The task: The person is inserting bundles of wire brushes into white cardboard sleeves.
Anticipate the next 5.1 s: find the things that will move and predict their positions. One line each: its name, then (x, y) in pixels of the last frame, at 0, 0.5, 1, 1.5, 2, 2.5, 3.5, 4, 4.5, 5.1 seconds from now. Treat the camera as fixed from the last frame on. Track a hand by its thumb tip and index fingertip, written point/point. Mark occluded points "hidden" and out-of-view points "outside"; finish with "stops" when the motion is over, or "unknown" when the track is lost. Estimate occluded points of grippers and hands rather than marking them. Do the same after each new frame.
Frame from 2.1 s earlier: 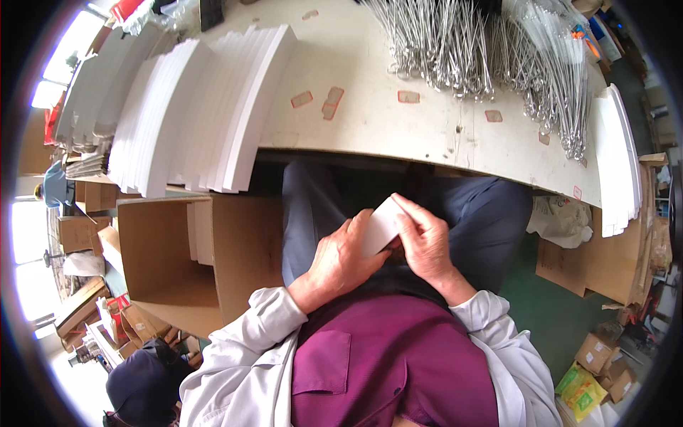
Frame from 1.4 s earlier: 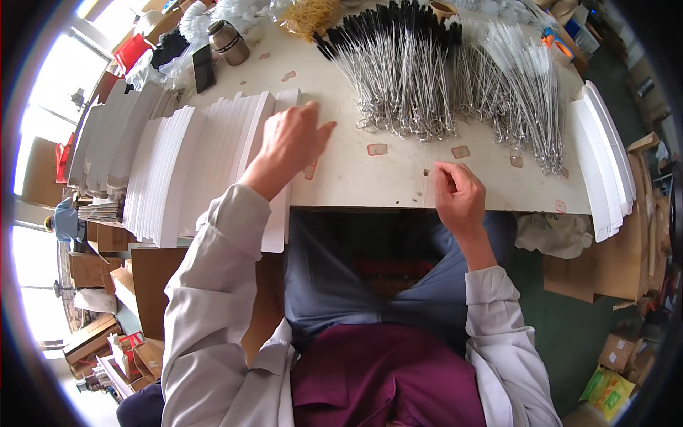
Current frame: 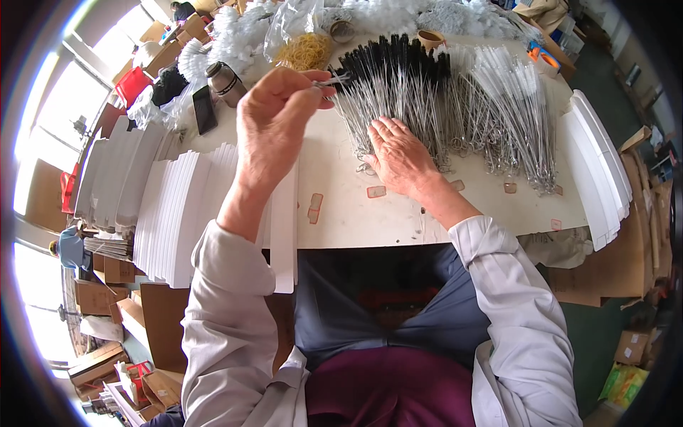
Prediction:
bundle of wire brushes: (335, 81) (437, 155) (538, 177) (569, 181) (567, 176) (525, 144) (423, 216) (402, 236) (395, 240) (380, 232)
left hand: (319, 94)/(322, 95) (422, 265)/(425, 261) (463, 268)/(467, 264) (521, 192)/(522, 179) (525, 174)/(522, 172) (512, 94)/(507, 106) (381, 139)/(381, 154) (350, 166)/(340, 174) (348, 193)/(341, 195) (332, 200)/(326, 209)
right hand: (367, 154)/(372, 125) (464, 153)/(411, 153) (533, 187)/(514, 185) (562, 187)/(547, 187) (558, 185)/(543, 186) (523, 148)/(509, 156) (432, 221)/(413, 240) (420, 255)/(405, 268) (404, 279)/(409, 250) (379, 275)/(386, 254)

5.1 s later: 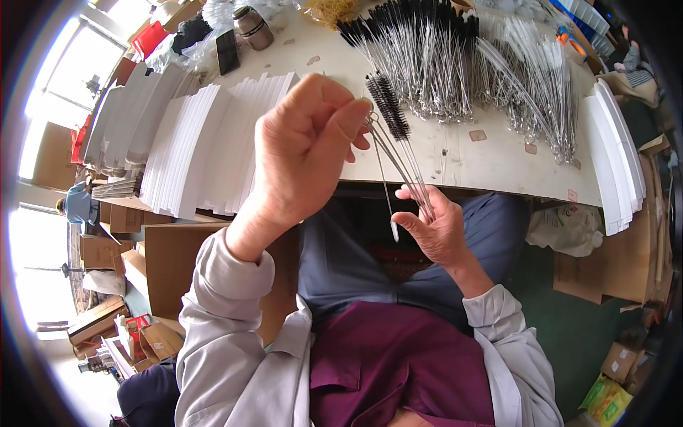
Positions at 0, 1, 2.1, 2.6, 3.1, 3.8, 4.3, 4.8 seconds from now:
long white cardboard sleeve: (417, 99) (417, 99) (417, 99) (310, 125) (279, 125) (279, 133) (291, 129) (328, 124)
bundle of wire brushes: (403, 158) (363, 166) (402, 166) (414, 166) (387, 214) (382, 222) (403, 216) (407, 207)
left hand: (361, 106)/(354, 115) (327, 82)/(325, 98) (329, 163)/(322, 150) (304, 178)/(286, 169) (315, 156)/(319, 135) (325, 153)/(328, 138) (324, 140)/(333, 142) (343, 137)/(334, 154)
right hand: (396, 212)/(404, 193) (350, 241)/(359, 228) (430, 210)/(418, 205) (443, 208)/(427, 208) (431, 247)/(422, 255) (424, 253)/(418, 260) (440, 251)/(432, 258) (442, 245)/(435, 250)

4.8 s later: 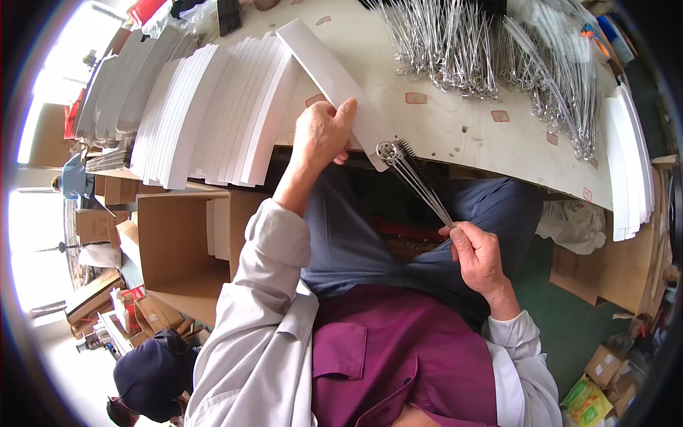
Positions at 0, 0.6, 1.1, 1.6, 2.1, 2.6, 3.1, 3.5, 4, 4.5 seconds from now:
long white cardboard sleeve: (337, 88) (339, 88) (339, 88) (339, 88) (343, 92) (364, 79) (341, 85) (319, 86) (316, 87) (347, 118)
bundle of wire brushes: (418, 185) (416, 191) (417, 196) (426, 194) (420, 190) (411, 200) (412, 197) (416, 190) (417, 192) (424, 194)
left hand: (352, 103)/(340, 122) (385, 158)/(379, 156) (392, 184)/(396, 178) (372, 170)/(368, 166) (373, 135)/(370, 148) (372, 150)/(395, 134) (384, 149)/(398, 135) (369, 126)/(387, 128) (368, 130)/(391, 133) (400, 156)/(420, 162)
right hand: (452, 229)/(444, 233) (451, 233)/(445, 234) (448, 234)/(443, 234) (457, 231)/(452, 234) (452, 225)/(448, 229) (445, 235)/(440, 239) (444, 232)/(440, 235) (449, 225)/(450, 228) (454, 227)/(455, 227) (431, 206)/(430, 208)

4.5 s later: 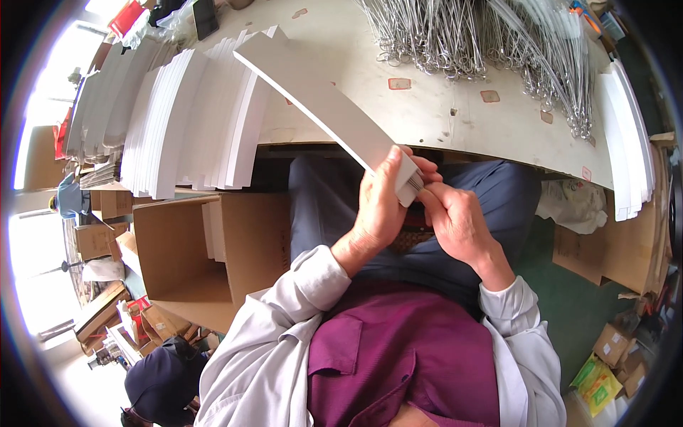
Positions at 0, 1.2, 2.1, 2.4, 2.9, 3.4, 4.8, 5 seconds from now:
long white cardboard sleeve: (329, 110) (375, 190) (402, 221) (398, 220) (401, 226) (402, 228) (396, 228) (394, 230)
left hand: (388, 145)/(410, 150) (393, 276)/(403, 227) (396, 243)/(391, 211) (398, 240)/(391, 209) (393, 246)/(390, 212) (395, 248)/(394, 208) (403, 241)/(395, 208) (403, 240)/(396, 211)
right hand: (424, 195)/(423, 197) (457, 190)/(453, 184) (425, 203)/(419, 189) (414, 211)/(413, 197) (412, 219)/(417, 207) (418, 221)/(412, 215) (409, 221)/(406, 223) (404, 221)/(403, 220)

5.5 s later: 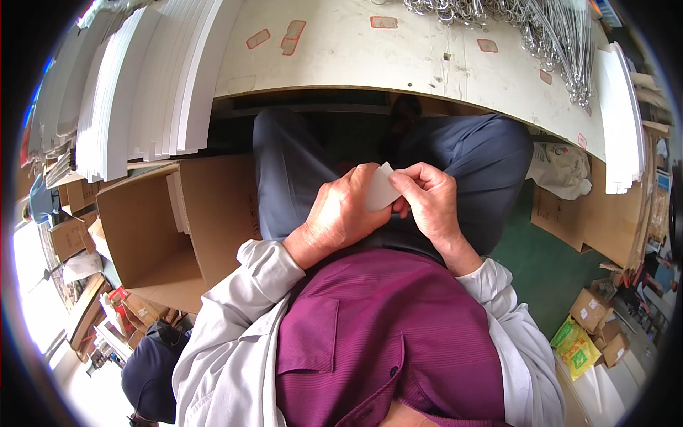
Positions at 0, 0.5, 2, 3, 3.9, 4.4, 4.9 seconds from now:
left hand: (384, 204)/(377, 168) (384, 201)/(375, 167) (137, 77)/(122, 71) (212, 81)/(195, 58) (135, 170)/(124, 143) (125, 157)/(104, 169) (115, 155)/(84, 160)
right hand: (393, 174)/(391, 179) (390, 181)/(387, 173) (433, 78)/(432, 77) (602, 169)/(614, 161) (590, 163)/(609, 152) (589, 162)/(608, 157) (591, 163)/(608, 161)

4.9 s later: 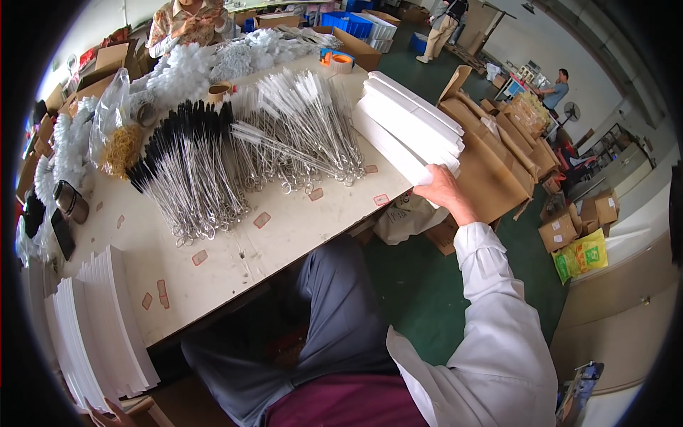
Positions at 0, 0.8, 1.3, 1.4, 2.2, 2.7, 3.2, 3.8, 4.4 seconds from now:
thin stack of flat white sleeve blanks: (392, 146) (249, 257) (228, 305) (215, 300) (217, 291) (218, 294) (210, 303) (211, 302) (230, 283)
left hand: (107, 394)/(86, 397) (249, 311)/(231, 266) (244, 315)/(232, 274) (237, 307)/(221, 268) (241, 294)/(226, 259) (242, 295)/(232, 259) (237, 303)/(228, 267) (257, 292)/(249, 261) (253, 298)/(238, 266)
right hand: (419, 188)/(431, 168) (331, 277)/(316, 238) (281, 293)/(257, 262) (282, 277)/(268, 246) (275, 270)/(283, 243) (270, 272)/(272, 263) (261, 273)/(264, 281) (276, 285)/(255, 254) (272, 284)/(258, 254)

